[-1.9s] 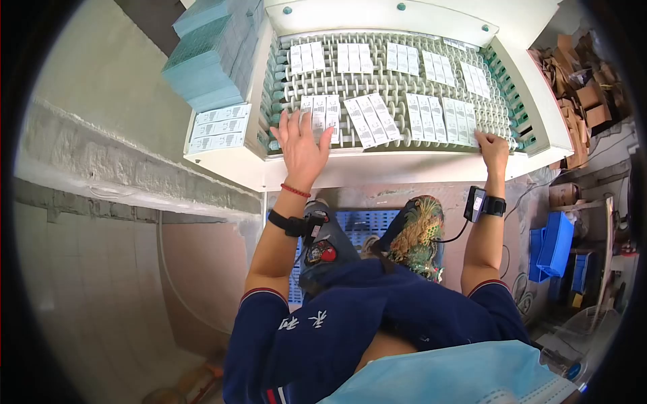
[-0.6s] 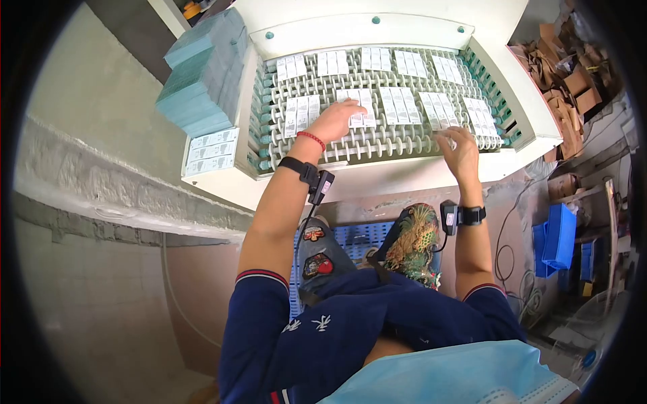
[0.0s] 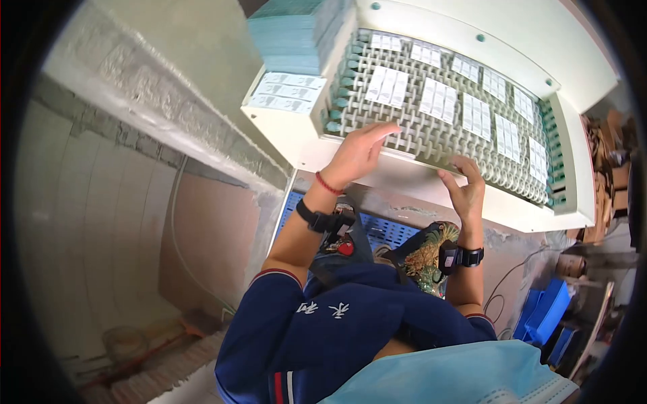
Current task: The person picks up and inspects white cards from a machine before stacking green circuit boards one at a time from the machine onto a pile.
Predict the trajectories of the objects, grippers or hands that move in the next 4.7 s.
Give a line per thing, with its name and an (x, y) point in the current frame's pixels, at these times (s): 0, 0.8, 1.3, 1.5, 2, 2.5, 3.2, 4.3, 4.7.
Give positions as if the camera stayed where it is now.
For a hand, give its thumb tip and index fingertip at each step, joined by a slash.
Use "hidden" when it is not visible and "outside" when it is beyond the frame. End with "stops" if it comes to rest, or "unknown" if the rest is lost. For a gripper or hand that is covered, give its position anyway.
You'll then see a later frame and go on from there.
stack of white printed cards: (287, 92) (283, 92) (333, 126) (365, 147) (351, 165) (350, 188) (381, 173) (388, 181) (408, 172)
white printed card: hidden hidden hidden hidden (387, 130) (424, 75) stops
white printed card: hidden hidden hidden hidden hidden (407, 115) (450, 82) stops
white printed card: hidden hidden hidden hidden hidden hidden (482, 124) (501, 107) (501, 107)
white printed card: hidden hidden hidden hidden hidden hidden hidden (537, 150) (550, 140)
left hand: (382, 137)/(398, 129) (303, 153)/(308, 145) (324, 137)/(335, 121) (357, 155)/(365, 140) (349, 172)/(355, 157) (330, 202)/(346, 188) (364, 180)/(379, 169) (359, 189)/(377, 178) (385, 179)/(399, 173)
right hand: (441, 172)/(451, 160) (303, 119)/(321, 75) (342, 174)/(372, 135) (396, 166)/(400, 158) (418, 158)/(416, 165) (429, 138)/(424, 142) (491, 147)/(488, 153) (547, 159)/(546, 161) (478, 176)/(475, 175)

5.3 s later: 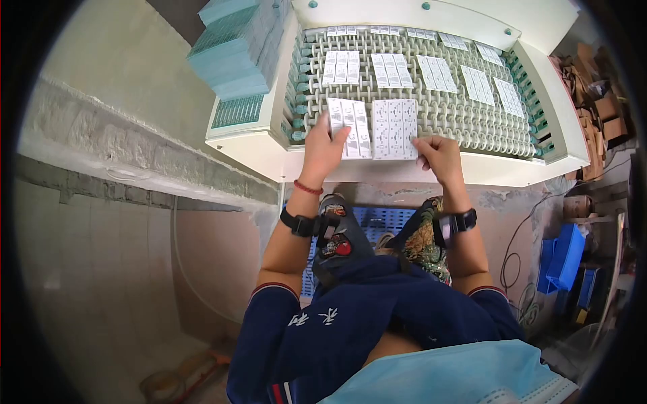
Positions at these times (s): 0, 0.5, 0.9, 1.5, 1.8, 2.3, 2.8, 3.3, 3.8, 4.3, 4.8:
stack of white printed cards: (349, 128) (353, 116) (339, 99) stops
white printed card: (394, 129) (394, 111) stops
white printed card: hidden (467, 121) (494, 122) (482, 79) stops
bunch of green circuit boards: (222, 30) (222, 30) (222, 30) (222, 30) (222, 30) (224, 33) (220, 46) (272, 32) (379, 143) (364, 170) (326, 187)
green circuit board: hidden hidden hidden hidden hidden hidden hidden hidden hidden (474, 111) (345, 117)
left hand: (349, 132)/(338, 118) (354, 131)/(336, 109) (355, 133)/(337, 112) (241, 94)/(238, 82) (194, 80)/(212, 77) (189, 64)/(218, 73) (191, 54)/(216, 58) (201, 100)/(249, 98) (373, 160)/(375, 139) (348, 188)/(357, 166) (313, 204)/(317, 186)
right hand: (417, 140)/(415, 149) (489, 133)/(491, 137) (509, 140)/(512, 141) (429, 118)/(425, 104) (319, 36)/(314, 27) (264, 35)/(268, 17) (244, 24)/(267, 33) (298, 24)/(309, 34) (417, 146)/(417, 148) (493, 127)/(490, 130) (376, 122)/(374, 124)

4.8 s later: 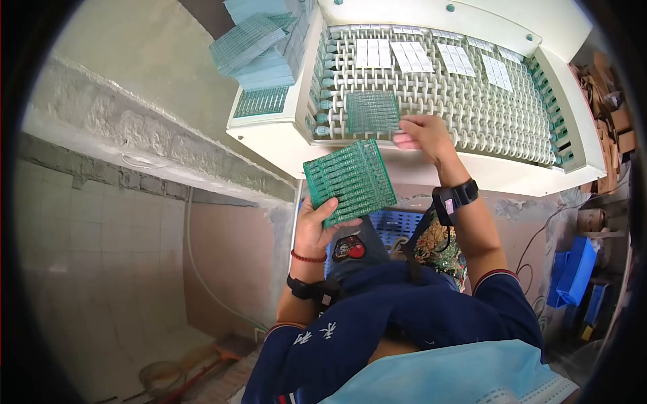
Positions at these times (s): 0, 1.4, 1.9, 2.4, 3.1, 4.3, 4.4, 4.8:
bunch of green circuit boards: (350, 183) (395, 160) (399, 156) (406, 163) (386, 167) (360, 170) (362, 172) (365, 175)
green circuit board: (372, 112) (373, 43) stops
green circuit board: hidden (491, 101) (483, 80) (472, 52) stops
green circuit board: hidden hidden (498, 105) (512, 72) stops
left hand: (336, 199)/(340, 182) (379, 171)/(386, 156) (383, 164)/(392, 151) (383, 169)/(398, 157) (378, 177)/(382, 164) (346, 170)/(358, 164) (348, 174)/(359, 168) (351, 178)/(363, 174)
right hand: (402, 120)/(399, 123) (510, 115)/(516, 114) (516, 125)/(511, 125) (503, 130)/(505, 130) (422, 179)/(424, 177) (405, 104)/(405, 111) (397, 103)/(401, 110) (461, 103)/(464, 109)

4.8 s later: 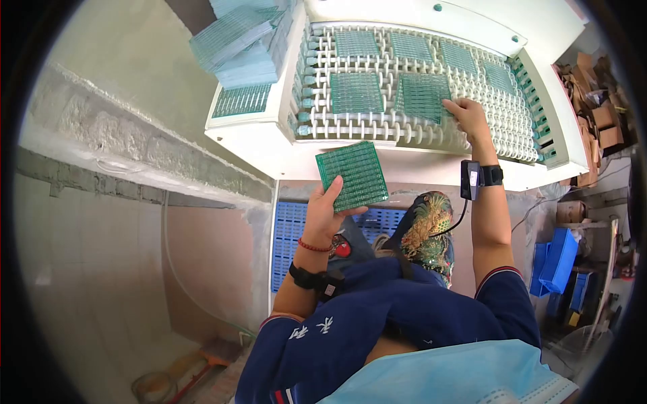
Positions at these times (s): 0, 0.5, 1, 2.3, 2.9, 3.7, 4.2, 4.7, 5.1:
bunch of green circuit boards: (352, 177) (384, 166) (396, 159) (364, 118) (358, 101) (366, 41) stops
bunch of green circuit boards: (231, 36) (231, 36) (231, 36) (231, 36) (231, 36) (230, 35) (324, 77) (404, 156) (394, 160)
green circuit board: (424, 97) (427, 44) stops
green circuit board: hidden hidden (516, 105) (516, 70) stops
green circuit board: hidden hidden hidden (405, 117) (415, 58) stops
green circuit board: hidden hidden hidden hidden (472, 119) (464, 59) stops
left hand: (338, 179)/(349, 175) (368, 176)/(376, 164) (372, 164)/(388, 154) (364, 122)/(368, 114) (369, 120)/(354, 99) (201, 44)/(219, 51) (287, 105)/(306, 96) (393, 165)/(411, 151) (386, 165)/(389, 149)
right hand: (447, 102)/(450, 108) (475, 124)/(477, 123) (528, 119)/(527, 119) (430, 125)/(427, 131) (491, 128)/(493, 129) (386, 118)/(384, 115) (436, 130)/(422, 117) (430, 168)/(420, 155) (448, 155)/(446, 158)

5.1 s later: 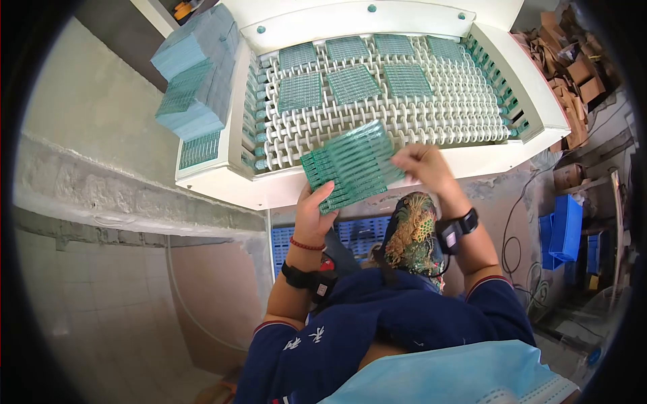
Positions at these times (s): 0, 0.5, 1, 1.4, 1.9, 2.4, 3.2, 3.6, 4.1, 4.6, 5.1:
bunch of green circuit boards: (342, 176) (324, 185) (314, 196) (303, 216) (310, 198) (312, 198) (328, 193) (335, 192) (314, 211) (318, 209) (335, 191)
green circuit board: (368, 155) (464, 82) (410, 75) (410, 75) (410, 75) (410, 75) (410, 75) (410, 75) (410, 75) (410, 75) hidden
green circuit board: hidden hidden (307, 189) (284, 142) (287, 84) stops
green circuit board: hidden hidden hidden hidden (304, 170) (343, 67) stops
green circuit board: hidden hidden hidden hidden hidden (406, 102) (383, 85) stops
green circuit board: hidden hidden hidden hidden hidden hidden (469, 93) (429, 79) stops
green circuit board: hidden hidden hidden hidden hidden hidden hidden hidden (293, 146) (295, 126) (295, 126)
green circuit board: hidden hidden hidden hidden hidden hidden hidden hidden hidden (362, 125) (355, 108)
left hand: (330, 183)/(334, 166) (305, 198)/(312, 178) (301, 203)/(306, 186) (282, 230)/(293, 211) (294, 203)/(300, 188) (292, 209)/(299, 195) (303, 202)/(319, 183) (316, 203)/(322, 185) (286, 221)/(303, 204) (298, 222)/(308, 205) (319, 198)/(324, 181)
right hand: (394, 159)/(394, 162) (477, 84)/(483, 83) (354, 179)/(357, 185) (321, 131)/(323, 138) (353, 160)/(355, 167) (441, 104)/(444, 111) (492, 100)/(493, 102) (403, 153)/(402, 147) (331, 141)/(334, 152) (401, 120)/(406, 129) (423, 133)/(420, 136)

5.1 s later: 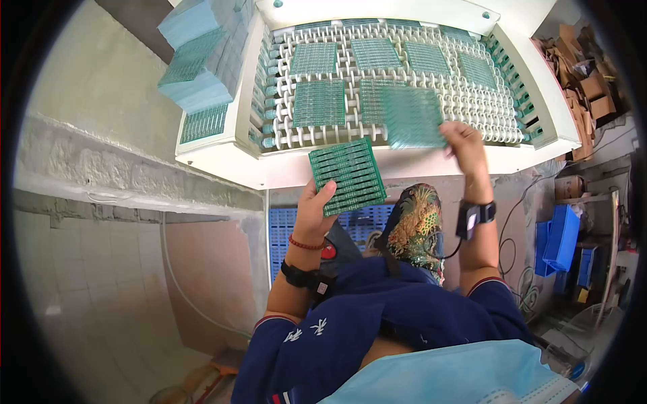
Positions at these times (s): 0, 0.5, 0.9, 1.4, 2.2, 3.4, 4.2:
bunch of green circuit boards: (348, 177) (332, 190) (344, 188) (343, 178) (322, 209) (340, 182) (345, 188)
green circuit board: (414, 117) (445, 93) (440, 86) (435, 74) stops
green circuit board: hidden (496, 104) (487, 91) stops
green circuit board: hidden hidden hidden hidden (304, 123) (317, 91) (317, 91)
green circuit board: hidden hidden hidden hidden hidden (378, 148) (429, 80)
left hand: (331, 183)/(337, 166) (309, 205)/(323, 182) (321, 201)/(330, 181) (326, 194)/(330, 175) (300, 220)/(312, 199) (330, 190)/(333, 170) (336, 190)/(339, 173)
right hand: (443, 126)/(439, 129) (516, 111)/(519, 112) (450, 107)/(459, 94) (409, 154)/(409, 150) (358, 122)/(355, 127) (417, 155)/(414, 160) (401, 174)/(398, 177)

